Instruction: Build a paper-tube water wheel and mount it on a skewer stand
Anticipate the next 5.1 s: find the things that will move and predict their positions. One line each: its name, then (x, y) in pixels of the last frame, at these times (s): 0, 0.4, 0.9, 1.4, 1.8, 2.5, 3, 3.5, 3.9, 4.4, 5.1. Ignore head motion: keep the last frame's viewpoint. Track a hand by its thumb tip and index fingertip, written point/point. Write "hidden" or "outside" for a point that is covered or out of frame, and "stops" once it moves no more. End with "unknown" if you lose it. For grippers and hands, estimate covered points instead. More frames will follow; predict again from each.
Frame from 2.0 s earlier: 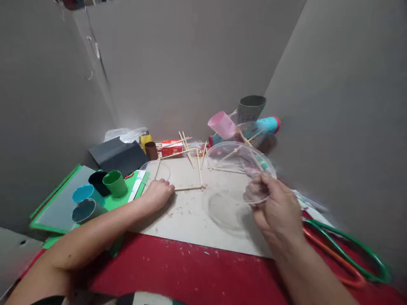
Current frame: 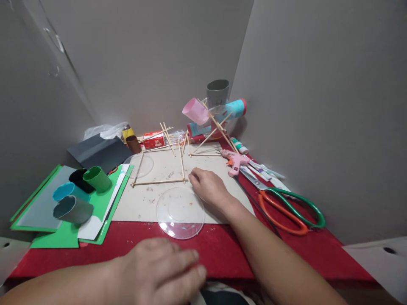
clear round plastic lid: (181, 213) (179, 212) (176, 208) (155, 194) (165, 204) (167, 207) (178, 201) (178, 200) (179, 197) (177, 194) (154, 168)
clear round plastic lid: (139, 166) (139, 166) (139, 166) (139, 166) (139, 166) (139, 166) (139, 166) (139, 166) (138, 163) (124, 160) (126, 193)
left hand: (180, 273)/(200, 254) (179, 245)/(184, 221) (173, 233)/(178, 220) (139, 189)/(149, 191) (152, 190)/(157, 193) (155, 196)/(160, 199) (152, 196)/(153, 184) (142, 175)/(142, 172) (152, 169)/(148, 164) (104, 163)/(110, 164) (101, 210)/(106, 207)
right hand: (192, 176)/(190, 181) (189, 189)/(189, 192) (189, 186)/(190, 190) (177, 179)/(180, 189) (174, 182)/(186, 192) (168, 188)/(173, 185) (176, 178)/(179, 177) (178, 177)/(181, 175) (179, 174)/(181, 173) (179, 175)/(183, 171) (159, 173)/(152, 173)

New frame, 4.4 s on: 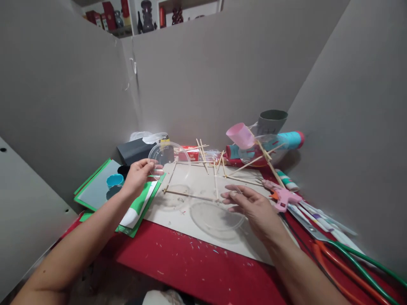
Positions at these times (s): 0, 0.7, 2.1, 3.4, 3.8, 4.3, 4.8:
clear round plastic lid: (218, 210) (194, 178) (200, 181) stops
clear round plastic lid: (169, 164) (172, 194) (210, 228) stops
left hand: (156, 162)/(158, 164) (150, 202)/(155, 201) (192, 237)/(200, 233) (200, 243)/(204, 228) (199, 236)/(205, 227) (198, 239)/(204, 228) (200, 242)/(203, 228)
right hand: (227, 191)/(226, 188) (196, 184)/(188, 181) (225, 211)/(221, 210) (256, 214)/(255, 212) (366, 258)/(374, 263) (307, 216)/(317, 217) (275, 197)/(284, 189)

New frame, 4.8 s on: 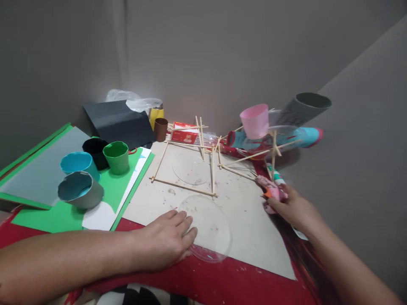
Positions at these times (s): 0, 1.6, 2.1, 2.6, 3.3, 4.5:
grey-blue paper tube: (81, 191) (90, 180) (91, 184) (98, 192) (181, 192) (186, 191)
pink hot glue gun: (272, 193) hidden hidden (293, 221) (281, 216) (274, 217)
left hand: (191, 250)/(195, 230) (100, 215)/(99, 196) (84, 208)/(79, 210) (99, 206)/(100, 205) (207, 180)/(196, 186) (205, 182)/(198, 184)

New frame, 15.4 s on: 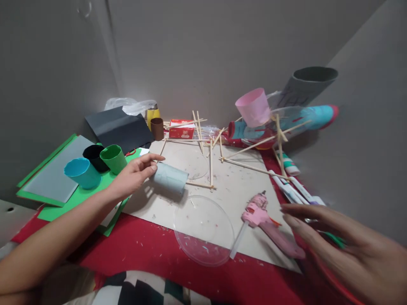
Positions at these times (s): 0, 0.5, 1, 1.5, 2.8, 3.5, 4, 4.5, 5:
clear round plastic lid: (203, 230) (203, 230) (203, 230) (203, 230) (203, 230) (203, 237) (198, 240) (197, 242) (191, 252)
grey-blue paper tube: (170, 180) (197, 189) (196, 191) (195, 192) (195, 193) (187, 196) (190, 200) (192, 199) (186, 204)
left hand: (160, 165)/(165, 161) (190, 171)/(196, 174) (191, 175)/(199, 177) (192, 175)/(202, 180) (190, 167)/(196, 165) (178, 211)/(176, 211) (177, 211)/(176, 208) (170, 215)/(171, 213) (162, 225)/(166, 224)

